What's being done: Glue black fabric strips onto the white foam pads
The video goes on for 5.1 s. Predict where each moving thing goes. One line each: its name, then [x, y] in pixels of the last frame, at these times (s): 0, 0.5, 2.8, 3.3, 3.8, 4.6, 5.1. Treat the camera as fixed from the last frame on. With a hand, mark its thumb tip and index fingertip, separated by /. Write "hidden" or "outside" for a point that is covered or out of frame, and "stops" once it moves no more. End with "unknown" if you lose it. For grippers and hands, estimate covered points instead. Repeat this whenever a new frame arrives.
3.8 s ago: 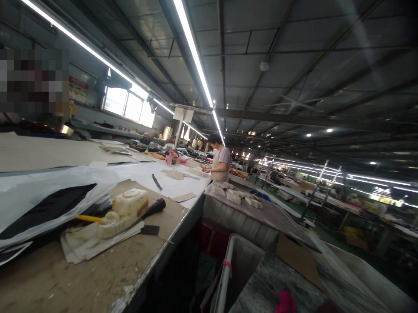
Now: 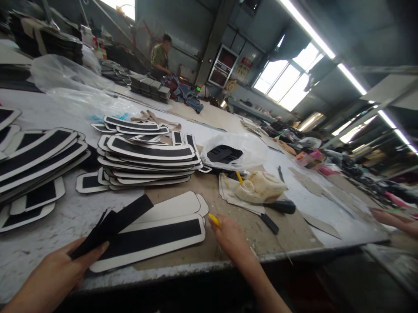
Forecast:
yellow glue brush: [215, 221] [210, 227] [250, 172] [246, 184] [273, 201] [141, 224] [203, 211]
bunch of black fabric strips: [106, 228] [57, 237] hidden hidden hidden [76, 232] [78, 229]
white foam pad: [149, 243] [153, 236] hidden hidden outside stops
black fabric strip: [149, 239] [154, 234] hidden hidden outside stops
left hand: [109, 240]/[98, 240] [85, 242]/[47, 289] unknown
right hand: [211, 219]/[212, 227] [191, 220]/[199, 231] [248, 168]/[249, 171] [238, 186]/[243, 187] [269, 184]/[264, 194] [149, 205]/[146, 221] [199, 204]/[200, 214]

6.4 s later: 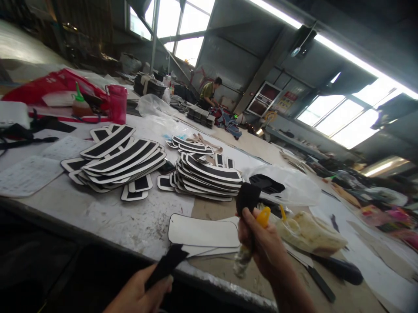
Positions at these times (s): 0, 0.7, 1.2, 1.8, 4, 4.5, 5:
yellow glue brush: [253, 237] [200, 220] [201, 219] [228, 221] [244, 224] [251, 228] [260, 236]
bunch of black fabric strips: hidden [164, 210] [167, 212] [171, 216] hidden hidden [155, 221]
white foam pad: [204, 232] [204, 232] [204, 232] [195, 233] [191, 237] [194, 234] [197, 233]
black fabric strip: [248, 200] [194, 231] [195, 232] [200, 228] [198, 232] [200, 229] [203, 229]
black fabric strip: hidden hidden hidden [237, 251] [267, 237] stops
right hand: [239, 212]/[238, 221] [194, 231]/[205, 231] [197, 231]/[208, 230] [225, 225]/[227, 226] [233, 228]/[237, 225] [237, 221]/[242, 227] [244, 221]/[251, 233]

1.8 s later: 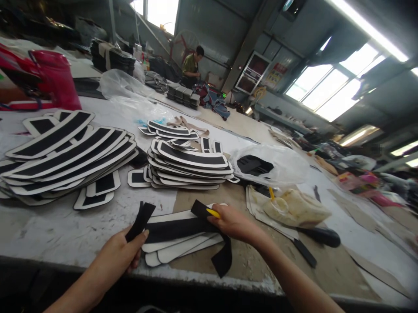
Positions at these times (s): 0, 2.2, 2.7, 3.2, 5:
yellow glue brush: [214, 213] [231, 213] [238, 219] [246, 231] [244, 241]
bunch of black fabric strips: [140, 223] hidden hidden [114, 235] hidden
white foam pad: [180, 230] [181, 230] [181, 230] [179, 235] [178, 238]
black fabric strip: [222, 248] [252, 224] stops
right hand: [210, 219]/[212, 218] [219, 220]/[224, 215] [222, 213]/[228, 219] [228, 216]/[237, 227] [229, 220]/[229, 236]

